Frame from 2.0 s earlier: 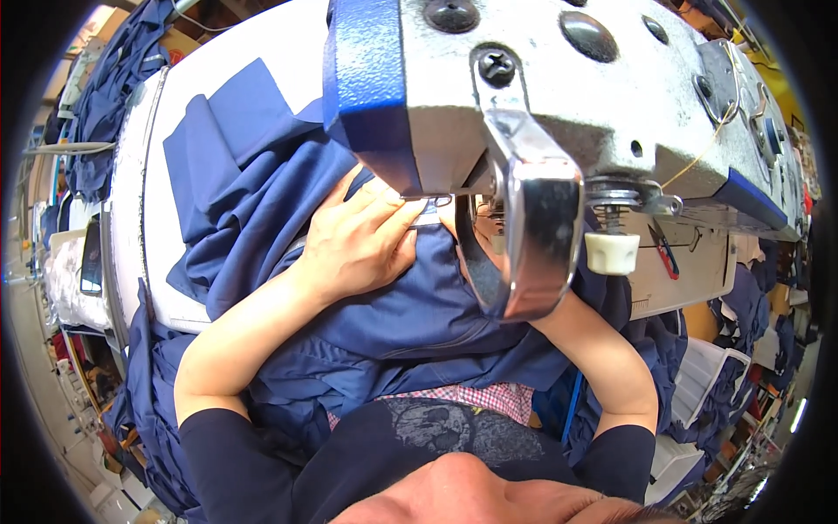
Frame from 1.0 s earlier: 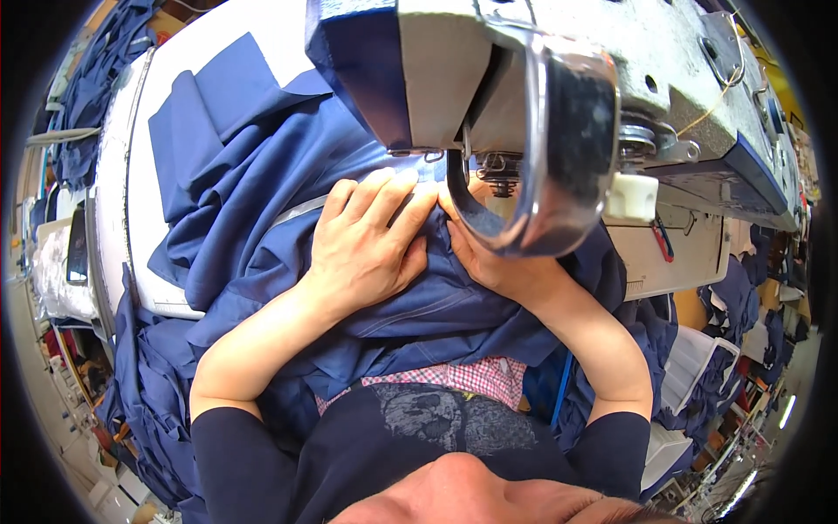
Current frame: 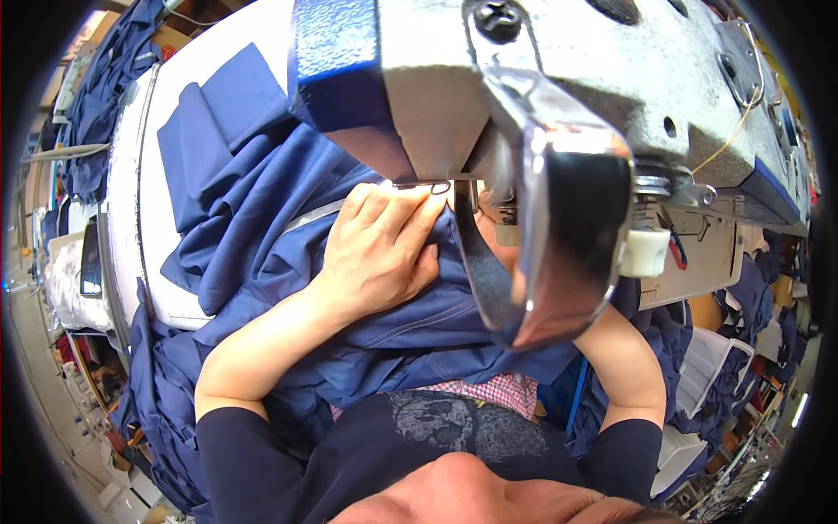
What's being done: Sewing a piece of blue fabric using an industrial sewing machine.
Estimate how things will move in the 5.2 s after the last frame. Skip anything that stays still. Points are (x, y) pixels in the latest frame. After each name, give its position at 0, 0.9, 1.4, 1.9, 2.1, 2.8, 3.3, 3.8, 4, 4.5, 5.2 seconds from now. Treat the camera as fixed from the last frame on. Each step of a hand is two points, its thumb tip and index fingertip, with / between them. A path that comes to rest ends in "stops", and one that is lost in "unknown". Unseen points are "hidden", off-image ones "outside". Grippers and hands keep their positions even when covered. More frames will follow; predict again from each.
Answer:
navy blue fabric garment: (445, 272) (425, 256) (424, 254) (421, 256) (422, 257) (423, 252) (424, 246) (425, 245) (425, 246) (435, 245) (455, 249)
left hand: (423, 248)/(439, 196) (399, 215)/(424, 184) (389, 217)/(414, 181) (392, 216)/(408, 189) (392, 216)/(407, 190) (391, 210)/(408, 184) (393, 210)/(411, 180) (393, 211)/(410, 183) (392, 212)/(405, 187) (404, 219)/(432, 175) (419, 207)/(431, 196)
right hand: (476, 231)/(479, 200) (474, 229)/(476, 215) (472, 229)/(473, 209) (469, 239)/(473, 210) (470, 241)/(476, 210) (472, 232)/(473, 197) (475, 223)/(461, 187) (473, 230)/(458, 201) (475, 229)/(462, 198) (490, 209)/(493, 185) (475, 173)/(479, 160)

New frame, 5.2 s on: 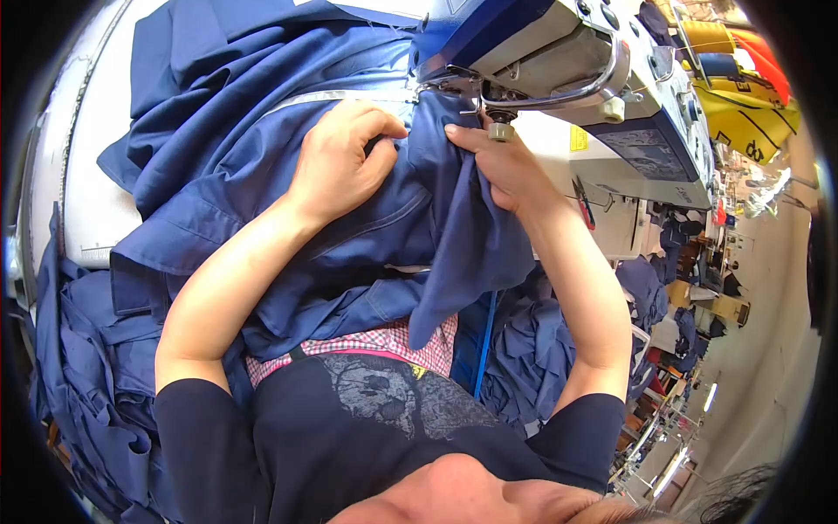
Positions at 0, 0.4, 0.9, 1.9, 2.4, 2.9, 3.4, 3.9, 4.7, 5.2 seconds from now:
navy blue fabric garment: (406, 183) (416, 186) (425, 192) (392, 175) (388, 168) (398, 210) (402, 165) (400, 189) (398, 199) (396, 199)
left hand: (382, 139)/(396, 131) (392, 156)/(413, 137) (385, 189)/(417, 158) (377, 186)/(382, 110) (387, 192)/(380, 112) (386, 193)/(381, 116) (393, 184)/(389, 113) (389, 167)/(398, 115) (381, 168)/(392, 111) (378, 163)/(387, 115)
right hand: (437, 119)/(436, 113) (428, 168)/(413, 154) (484, 151)/(486, 131) (410, 171)/(420, 121) (414, 175)/(422, 125) (418, 178)/(424, 136) (419, 173)/(413, 128) (418, 173)/(405, 138) (422, 176)/(411, 147) (426, 174)/(418, 142)

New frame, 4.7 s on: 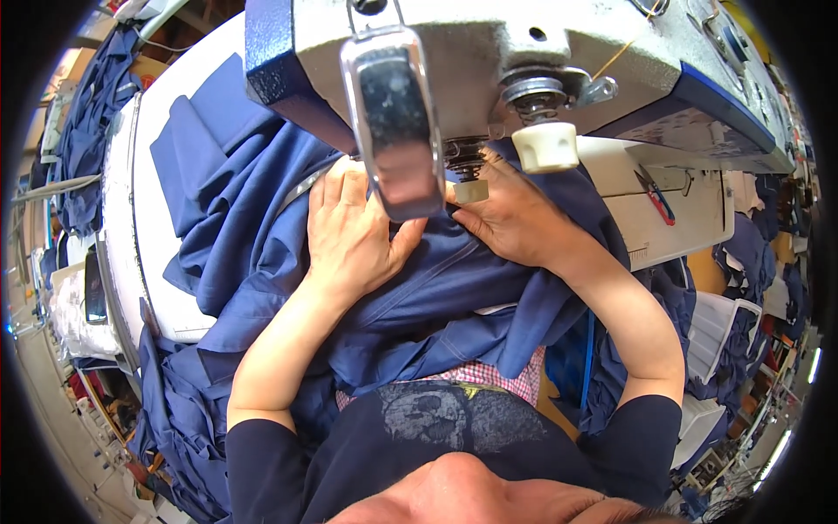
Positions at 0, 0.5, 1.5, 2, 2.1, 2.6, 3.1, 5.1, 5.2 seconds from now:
navy blue fabric garment: (432, 249) (428, 251) (416, 234) (424, 234) (427, 232) (418, 235) (414, 231) (428, 242) (429, 241)
left hand: (410, 220)/(398, 163) (404, 217)/(393, 170) (406, 214)/(386, 177) (410, 215)/(386, 182) (408, 214)/(385, 178) (410, 212)/(381, 177) (391, 215)/(376, 162) (400, 225)/(412, 190) (399, 226)/(413, 191)
right hand: (455, 216)/(432, 192) (457, 214)/(435, 185) (456, 212)/(423, 190) (456, 218)/(429, 197) (456, 218)/(428, 196) (454, 209)/(422, 188) (457, 206)/(427, 179) (454, 187)/(465, 173) (453, 184)/(459, 171)

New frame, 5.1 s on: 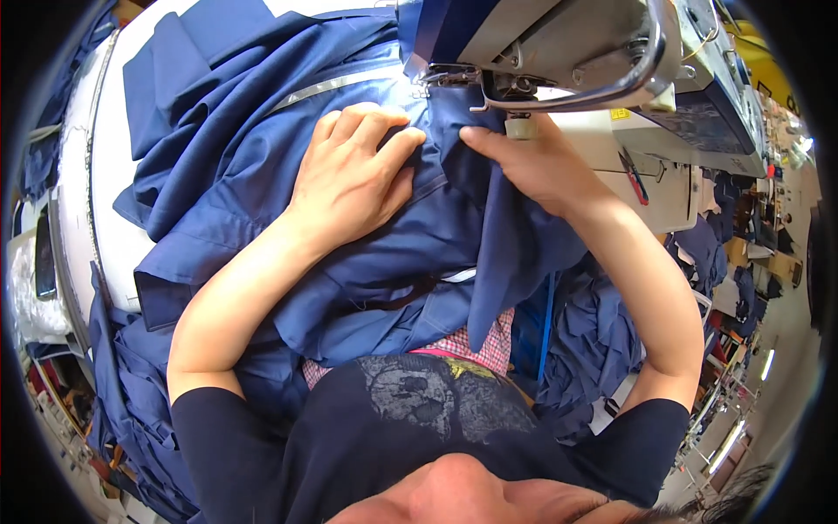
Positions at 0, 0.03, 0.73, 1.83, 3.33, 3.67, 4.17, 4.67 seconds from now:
navy blue fabric garment: (426, 190) (427, 189) (433, 188) (398, 168) (420, 169) (414, 165) (402, 164) (401, 167)
left hand: (395, 171)/(416, 134) (394, 172)/(417, 135) (393, 193)/(432, 153) (388, 188)/(372, 115) (414, 180)/(396, 109) (400, 188)/(397, 116) (399, 194)/(387, 122) (393, 195)/(384, 127)
right hand: (462, 136)/(469, 125) (461, 132)/(463, 123) (514, 152)/(521, 123) (448, 171)/(435, 139) (458, 164)/(429, 129) (460, 172)/(433, 141) (455, 183)/(440, 164) (453, 185)/(440, 158)

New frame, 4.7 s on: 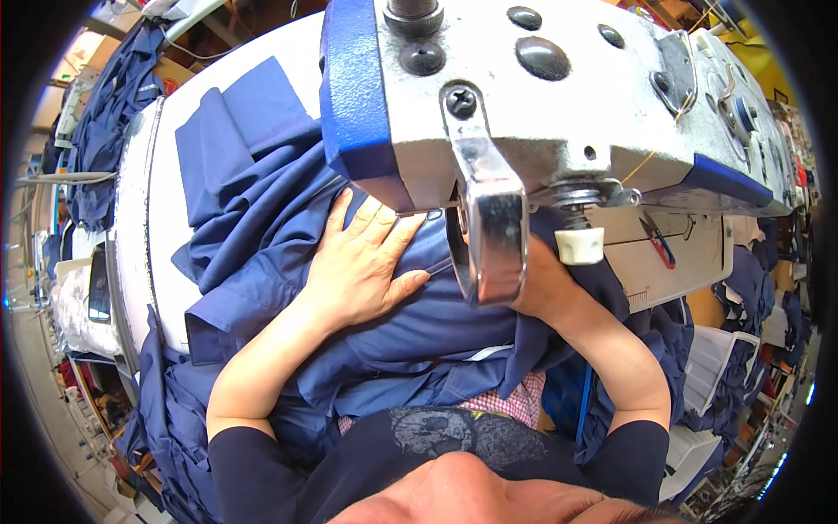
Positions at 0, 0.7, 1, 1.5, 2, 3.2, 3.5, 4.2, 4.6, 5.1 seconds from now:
navy blue fabric garment: (426, 252) (435, 265) (429, 265) (421, 260) (390, 259) (393, 224) (382, 215) (385, 219) (377, 224) (430, 241)
left hand: (419, 277)/(409, 214) (430, 294)/(418, 222) (425, 293)/(416, 222) (412, 287)/(409, 218) (343, 282)/(330, 222) (447, 293)/(454, 247) (439, 271)/(450, 226) (439, 281)/(454, 234) (435, 280)/(450, 237) (420, 259)/(422, 217)
right hand: (474, 266)/(462, 241) (482, 258)/(463, 231) (480, 261)/(461, 233) (471, 264)/(447, 241) (471, 250)/(446, 219) (488, 206)/(538, 153) (466, 188)/(470, 164) (471, 198)/(478, 177) (468, 258)/(459, 238) (464, 257)/(448, 244)

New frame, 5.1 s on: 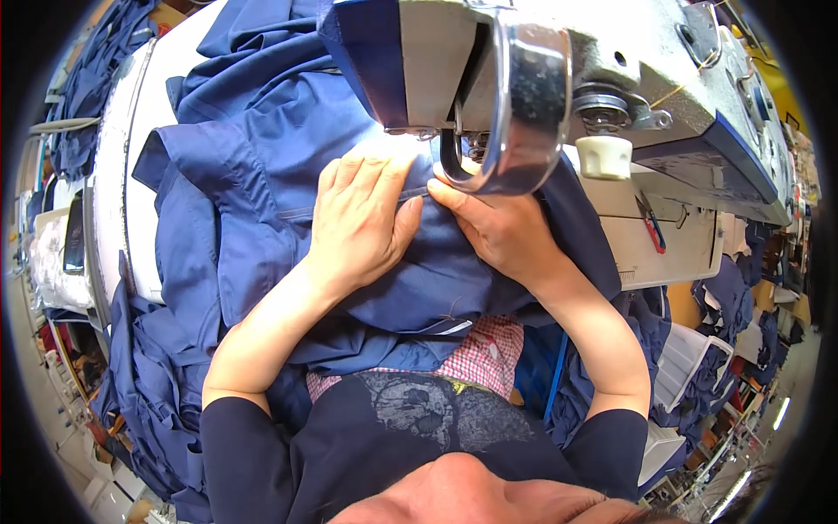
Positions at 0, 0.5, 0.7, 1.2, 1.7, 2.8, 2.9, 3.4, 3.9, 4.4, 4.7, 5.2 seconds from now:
navy blue fabric garment: (419, 190) (412, 197) (409, 199) (409, 205) (409, 206) (417, 204) (415, 205) (415, 204) (414, 186) (427, 205) (423, 206) (417, 204)
left hand: (407, 208)/(414, 163) (412, 227)/(401, 160) (412, 229)/(397, 161) (413, 232)/(398, 164) (411, 229)/(393, 175) (426, 231)/(407, 157) (423, 230)/(407, 158) (422, 227)/(405, 162) (414, 209)/(396, 153) (414, 239)/(413, 165) (412, 236)/(412, 163) (412, 230)/(411, 161)
right hand: (453, 211)/(438, 194) (460, 215)/(444, 198) (459, 215)/(443, 198) (458, 225)/(452, 216) (464, 218)/(459, 204) (456, 213)/(448, 202) (457, 214)/(450, 204) (461, 211)/(460, 199) (463, 206)/(460, 195) (458, 213)/(448, 184) (460, 213)/(450, 185) (463, 211)/(460, 177)

